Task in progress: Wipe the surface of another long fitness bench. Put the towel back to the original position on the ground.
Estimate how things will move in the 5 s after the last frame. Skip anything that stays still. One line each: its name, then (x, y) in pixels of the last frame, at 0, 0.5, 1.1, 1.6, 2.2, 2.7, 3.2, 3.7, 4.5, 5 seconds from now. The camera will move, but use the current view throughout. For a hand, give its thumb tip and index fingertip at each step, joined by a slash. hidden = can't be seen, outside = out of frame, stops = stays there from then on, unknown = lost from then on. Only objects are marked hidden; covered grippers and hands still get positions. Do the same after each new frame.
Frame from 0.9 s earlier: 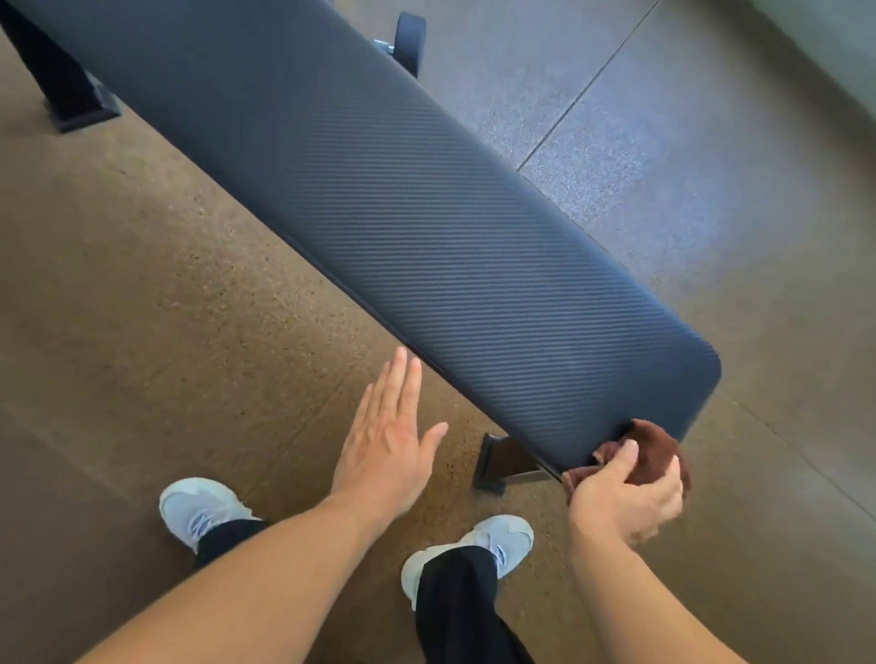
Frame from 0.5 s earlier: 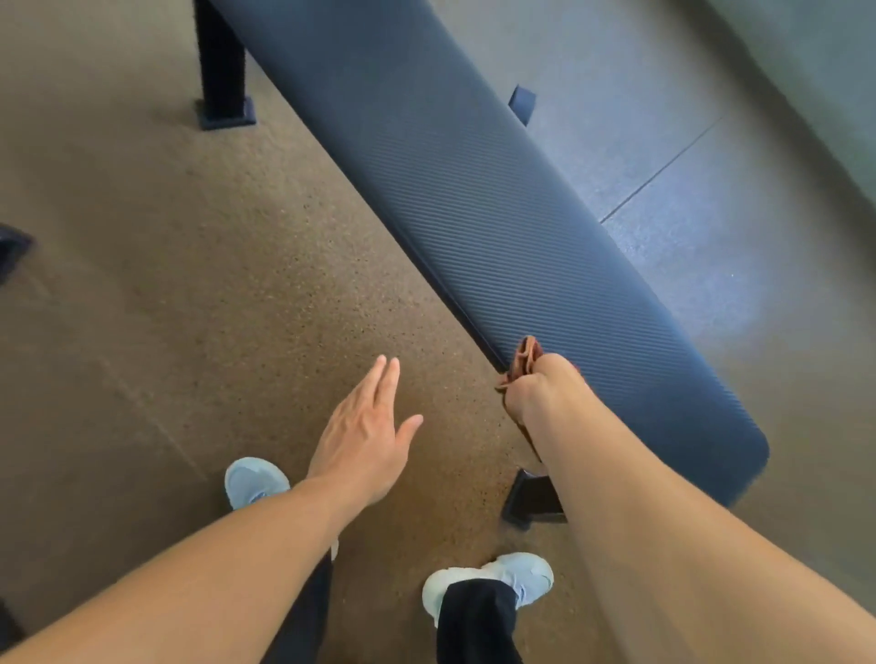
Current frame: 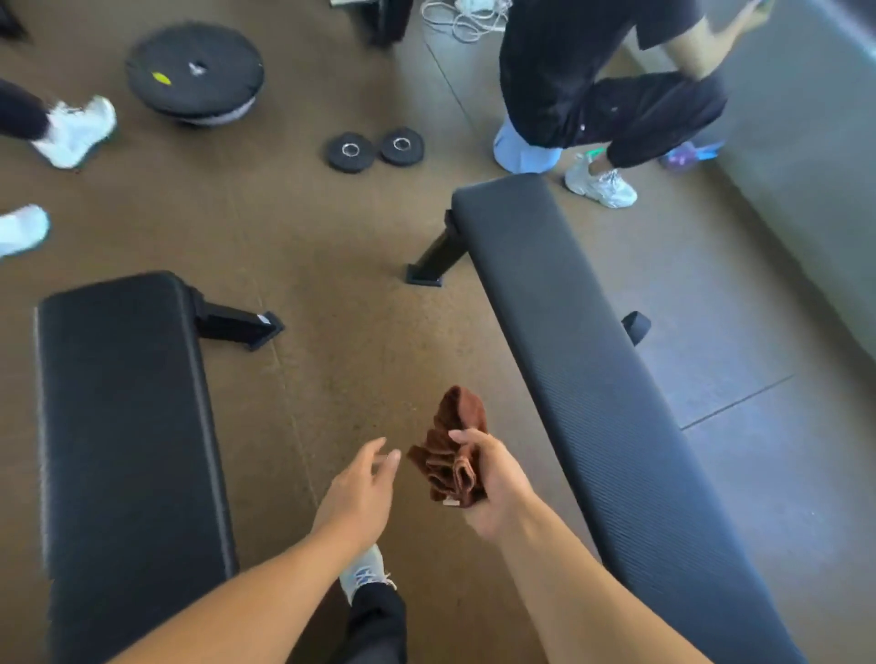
brown towel: (452, 446) (395, 432) (313, 172) (108, 49) outside outside outside outside outside outside
left hand: (395, 447)/(387, 436) (389, 398)/(383, 410) (276, 173)/(299, 190) (31, 101)/(61, 107) outside outside outside outside outside outside
right hand: (443, 441)/(440, 438) (382, 344)/(380, 415) (289, 178)/(293, 168) outside/(92, 3) outside outside outside outside outside outside

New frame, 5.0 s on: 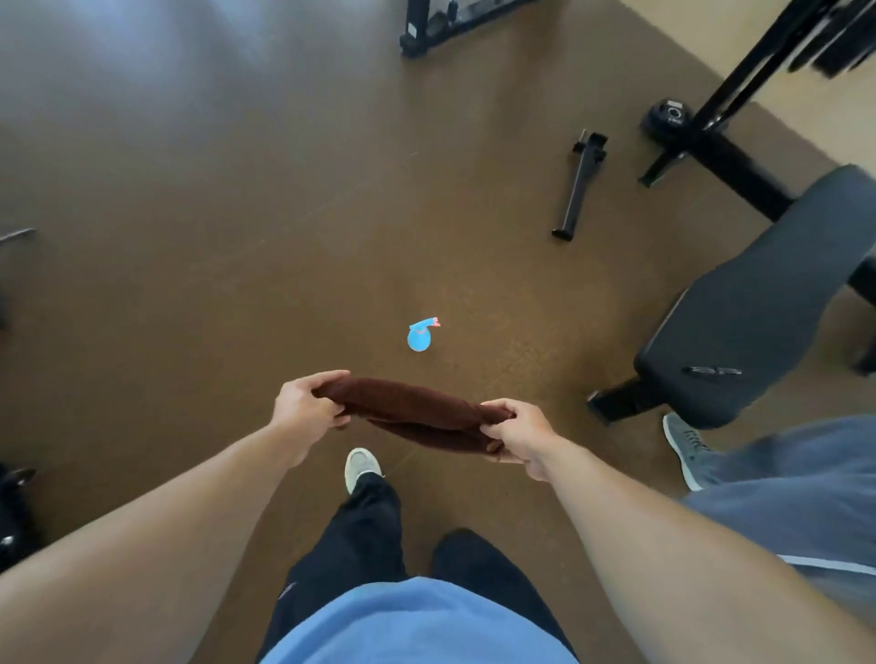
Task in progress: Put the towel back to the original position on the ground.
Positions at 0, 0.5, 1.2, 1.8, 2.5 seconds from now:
brown towel: (413, 412) (413, 310) (426, 314) (431, 312) (434, 317)
left hand: (332, 415)/(346, 380) (371, 274)/(385, 268) (415, 281)/(427, 278) (408, 329)/(427, 325) (409, 333)/(419, 323)
right hand: (485, 434)/(477, 415) (453, 339)/(456, 330) (438, 344)/(443, 342) (432, 312)/(445, 317) (431, 322)/(448, 326)

